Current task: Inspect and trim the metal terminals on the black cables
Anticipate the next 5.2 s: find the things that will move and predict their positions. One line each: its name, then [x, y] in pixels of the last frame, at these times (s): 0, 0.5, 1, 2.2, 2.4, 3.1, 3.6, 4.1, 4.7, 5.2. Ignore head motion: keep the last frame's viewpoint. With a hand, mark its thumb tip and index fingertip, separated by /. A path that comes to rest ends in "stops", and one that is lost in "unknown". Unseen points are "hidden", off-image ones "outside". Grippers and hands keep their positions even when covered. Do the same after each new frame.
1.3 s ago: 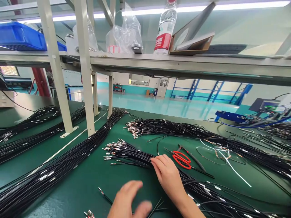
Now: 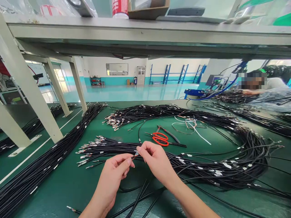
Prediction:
black cable with metal terminal: [134, 157] [133, 157] [134, 156] [133, 157] [133, 157] [133, 157] [132, 158] [128, 156] hidden hidden
left hand: [133, 156]/[133, 154] [134, 158]/[131, 152] [135, 157]/[133, 154] [133, 157]/[132, 154] [133, 158]/[132, 154] [133, 158]/[133, 159] [133, 158]/[132, 159] [124, 160]/[127, 156] unknown
right hand: [137, 147]/[144, 156] [135, 148]/[141, 159] [136, 147]/[140, 159] [134, 148]/[139, 159] [134, 149]/[139, 160] [136, 148]/[141, 159] [134, 150]/[139, 160] [130, 155]/[129, 161] [126, 186]/[119, 190] [138, 162]/[130, 161]

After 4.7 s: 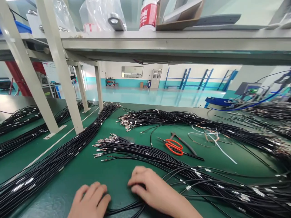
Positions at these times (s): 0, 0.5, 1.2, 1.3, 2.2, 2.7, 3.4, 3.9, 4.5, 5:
black cable with metal terminal: hidden hidden [139, 151] [146, 156] [145, 159] stops
right hand: [137, 185]/[131, 187] [150, 166]/[141, 163] [148, 152]/[145, 153] [150, 149]/[148, 152] [148, 153]/[149, 160] [148, 154]/[150, 162] stops

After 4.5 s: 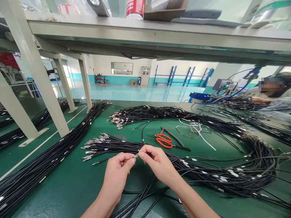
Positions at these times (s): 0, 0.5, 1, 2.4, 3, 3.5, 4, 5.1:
black cable with metal terminal: [136, 156] [137, 156] [137, 156] [122, 153] hidden hidden hidden hidden
black cable with metal terminal: [99, 162] [99, 162] [99, 162] [99, 162] [99, 162] [99, 162] [127, 149] [136, 156]
left hand: [136, 158]/[133, 154] [137, 159]/[135, 154] [139, 158]/[138, 154] [122, 156]/[120, 146] unknown
right hand: [139, 152]/[142, 160] [139, 152]/[142, 160] [140, 151]/[142, 159] [130, 171]/[127, 175] [129, 176]/[125, 179] [139, 151]/[139, 154] [136, 159]/[136, 161] [138, 151]/[140, 159]

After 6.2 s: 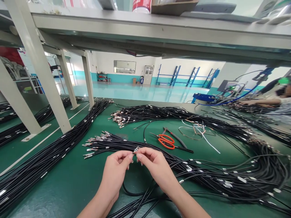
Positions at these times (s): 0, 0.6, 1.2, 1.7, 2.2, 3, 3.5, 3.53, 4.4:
left hand: [134, 153]/[132, 153] [135, 155]/[134, 157] [133, 154]/[133, 156] [135, 155]/[135, 159] [135, 155]/[135, 158] [134, 154]/[135, 156] [137, 156]/[134, 155] [137, 157]/[134, 154] [135, 158]/[139, 152]
right hand: [137, 153]/[136, 158] [137, 153]/[138, 160] [138, 154]/[139, 159] [136, 152]/[135, 158] [137, 153]/[136, 157] [140, 148]/[138, 155] [141, 147]/[140, 151] [141, 147]/[140, 152] [142, 147]/[144, 156]

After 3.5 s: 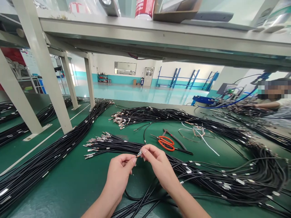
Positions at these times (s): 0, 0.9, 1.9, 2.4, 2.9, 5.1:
left hand: [137, 158]/[135, 155] [136, 158]/[139, 153] [138, 159]/[138, 156] [139, 158]/[138, 163] [138, 157]/[137, 158] [164, 179]/[150, 186]
right hand: [142, 148]/[141, 153] [143, 148]/[145, 158] [142, 150]/[145, 159] stops

